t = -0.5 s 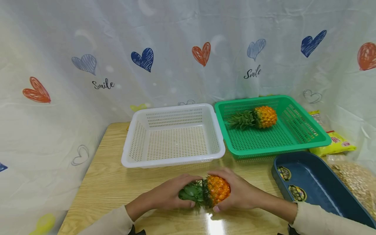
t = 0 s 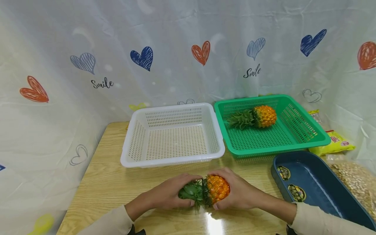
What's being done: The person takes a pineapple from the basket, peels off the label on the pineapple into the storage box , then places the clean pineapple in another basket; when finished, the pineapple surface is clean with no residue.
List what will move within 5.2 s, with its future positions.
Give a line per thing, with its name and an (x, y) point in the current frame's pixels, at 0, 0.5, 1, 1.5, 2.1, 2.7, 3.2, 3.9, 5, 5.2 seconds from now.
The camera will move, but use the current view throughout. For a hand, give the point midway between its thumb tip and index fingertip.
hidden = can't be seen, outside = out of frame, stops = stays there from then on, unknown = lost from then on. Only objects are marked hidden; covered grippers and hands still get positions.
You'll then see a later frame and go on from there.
orange pineapple with green leafy crown: (211, 191) (211, 190) (212, 190) (215, 189) (225, 186) (240, 180) (255, 163) (267, 138) (264, 124) (264, 124)
left hand: (198, 190) (197, 189) (197, 192) (196, 191) (189, 179) (180, 164) (172, 156) (171, 159) (169, 164) (169, 164)
right hand: (209, 190) (209, 190) (210, 190) (213, 189) (225, 184) (240, 176) (256, 159) (267, 135) (263, 120) (263, 118)

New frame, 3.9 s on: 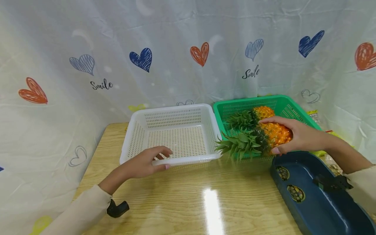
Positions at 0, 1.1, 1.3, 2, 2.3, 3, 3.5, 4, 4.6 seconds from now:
orange pineapple with green leafy crown: (266, 138) (263, 125) (263, 124) (270, 121) (269, 124) (269, 132) (269, 133) (268, 136) (267, 136)
right hand: (266, 135) (262, 120) (262, 119) (271, 115) (272, 118) (269, 123) (269, 124) (269, 127) (269, 129)

